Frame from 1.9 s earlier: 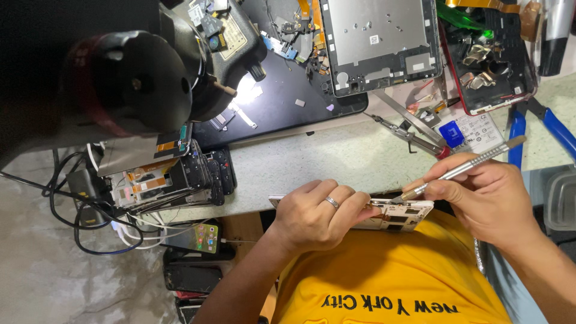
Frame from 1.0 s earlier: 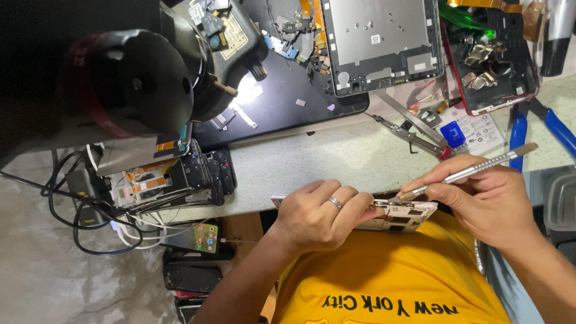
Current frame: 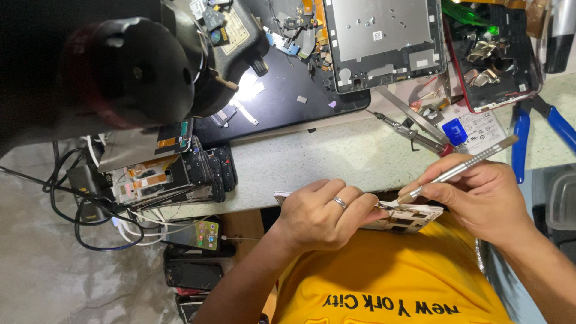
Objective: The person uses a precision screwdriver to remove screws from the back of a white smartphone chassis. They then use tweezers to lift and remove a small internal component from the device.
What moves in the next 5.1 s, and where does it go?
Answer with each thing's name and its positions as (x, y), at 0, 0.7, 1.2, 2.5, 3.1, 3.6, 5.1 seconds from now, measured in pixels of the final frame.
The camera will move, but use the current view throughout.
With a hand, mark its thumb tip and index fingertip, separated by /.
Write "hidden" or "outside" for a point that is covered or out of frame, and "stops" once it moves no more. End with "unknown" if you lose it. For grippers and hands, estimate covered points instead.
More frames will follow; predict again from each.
white tablet chassis: (358, 212) (355, 212) (346, 208) (318, 199) (317, 194) (317, 194) (310, 191)
silver precision knife: (457, 169) (457, 168) (484, 147) (344, 135) stops
metal tweezers: (413, 115) (413, 115) (413, 115) (413, 115) (413, 115) (408, 105) (454, 139)
left hand: (383, 210)/(365, 199) (376, 201)/(368, 195) (364, 193)/(358, 189) (329, 163)/(324, 156) (337, 153)/(330, 148) (338, 155)/(332, 149) (336, 151)/(327, 147)
right hand: (427, 187)/(420, 182) (427, 183)/(419, 178) (439, 157)/(434, 154) (362, 162)/(362, 152) (367, 148)/(366, 138) (424, 126)/(428, 115) (446, 144)/(445, 128)

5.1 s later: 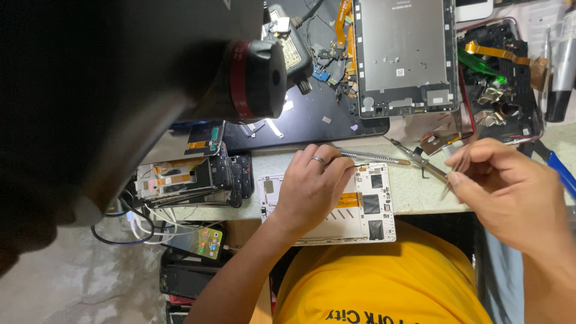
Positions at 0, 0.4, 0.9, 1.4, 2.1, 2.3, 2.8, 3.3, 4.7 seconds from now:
metal tweezers: (457, 171) (433, 185) (415, 215) (407, 218) (419, 206) (416, 212) (422, 209) (411, 209) (411, 187)
small orange flex cable: (362, 167) (362, 167) (362, 167) (362, 167) (362, 167) (362, 167) (362, 167) (362, 167) (351, 173)
left hand: (354, 171)/(347, 167) (350, 169)/(346, 166) (351, 170)/(345, 168) (353, 174)/(347, 172) (351, 171)/(347, 169) (352, 171)/(346, 170) (352, 170)/(346, 167) (349, 171)/(345, 165) (337, 181)/(333, 172)
right hand: (450, 175)/(450, 161) (410, 184)/(409, 174) (397, 207)/(392, 188) (393, 205)/(394, 190) (398, 197)/(398, 183) (395, 202)/(393, 186) (407, 204)/(403, 187) (438, 218)/(409, 200) (424, 198)/(427, 186)

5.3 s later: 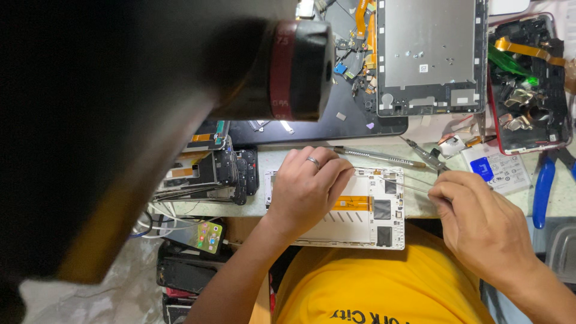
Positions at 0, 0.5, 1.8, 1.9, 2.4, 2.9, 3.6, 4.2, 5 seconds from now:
metal tweezers: (428, 187) (427, 187) (423, 195) (423, 195) (425, 197) (422, 197) (419, 200) (428, 196) (429, 175)
left hand: (351, 170)/(345, 168) (362, 179)/(357, 166) (364, 182)/(356, 164) (364, 182)/(356, 164) (365, 181)/(357, 164) (367, 184)/(357, 166) (366, 182)/(355, 165) (367, 182)/(356, 170) (367, 182)/(356, 170)
right hand: (440, 203)/(440, 189) (436, 203)/(438, 190) (432, 212)/(431, 199) (431, 211)/(430, 200) (434, 214)/(432, 201) (442, 218)/(430, 198) (430, 221)/(424, 205) (435, 207)/(439, 197) (439, 188)/(444, 178)

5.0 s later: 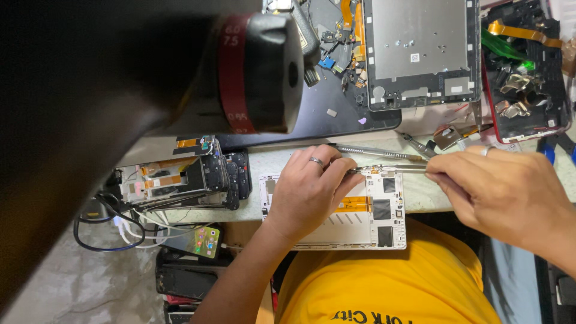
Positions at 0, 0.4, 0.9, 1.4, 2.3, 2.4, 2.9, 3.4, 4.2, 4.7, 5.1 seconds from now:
silver precision knife: (378, 152) (378, 152) (378, 152) (378, 152) (378, 152) (377, 154) (424, 161) (435, 163) (432, 161) (431, 166) (423, 197)
metal tweezers: (423, 168) (421, 164) (441, 177) (452, 186) (442, 161) (445, 160) (459, 152) stops
left hand: (361, 178)/(349, 167) (361, 177)/(350, 167) (361, 177)/(350, 167) (359, 174)/(352, 165) (353, 173)/(349, 163) (352, 172)/(349, 164) (348, 164)/(342, 163) stops
right hand: (434, 181)/(438, 171) (428, 173)/(435, 160) (451, 184)/(456, 175) (459, 203)/(460, 192) (411, 171)/(411, 155) (403, 167)/(405, 155) (430, 184)/(436, 161) (392, 174)/(392, 163) (390, 172)/(389, 163) (388, 175)/(389, 164) (383, 185)/(386, 176)

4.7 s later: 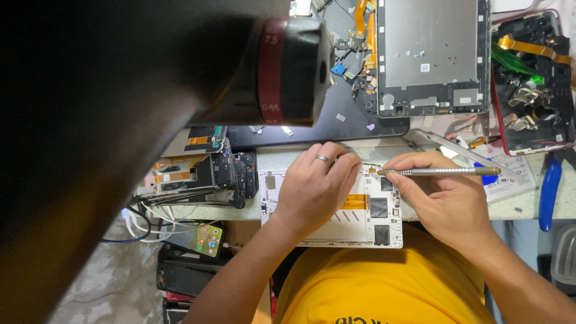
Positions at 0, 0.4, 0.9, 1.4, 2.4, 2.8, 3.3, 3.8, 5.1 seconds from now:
silver precision knife: (437, 172) (429, 201) (406, 226) (416, 220) (424, 215) (385, 221) (414, 216) (439, 208) (434, 208)
right hand: (394, 178)/(396, 168) (389, 188)/(394, 179) (385, 199)/(389, 195) (389, 198)/(394, 193) (390, 194)/(401, 184) (374, 195)/(387, 196) (385, 191)/(396, 188) (396, 183)/(401, 178) (395, 185)/(400, 181)

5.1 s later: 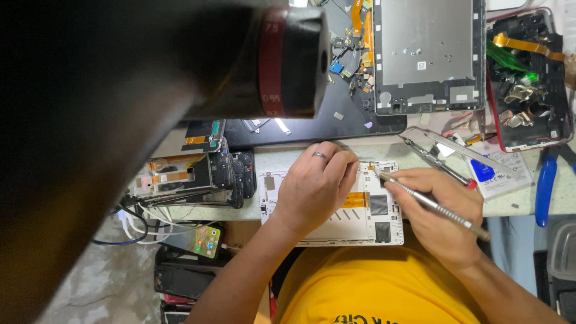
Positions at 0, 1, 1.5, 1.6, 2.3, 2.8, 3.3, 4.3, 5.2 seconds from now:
silver precision knife: (432, 204) (434, 198) (437, 180) (429, 176) (376, 164) stops
small orange flex cable: (368, 164) (367, 163) (362, 154) (361, 153) (378, 165) (384, 172) (391, 174) stops
left hand: (355, 164)/(351, 161) (355, 165)/(350, 160) (349, 159)/(345, 157) (347, 157)/(344, 157) (360, 171)/(357, 169) (378, 190)/(378, 160) (366, 174)/(370, 176) (370, 176)/(372, 179) (381, 178)/(381, 179)
right hand: (392, 183)/(397, 178) (391, 181)/(396, 175) (439, 193)/(440, 176) (444, 192)/(445, 176) (402, 171)/(398, 159) (417, 171)/(409, 171) (424, 169)/(404, 179) (406, 178)/(401, 167) (400, 187)/(397, 175)

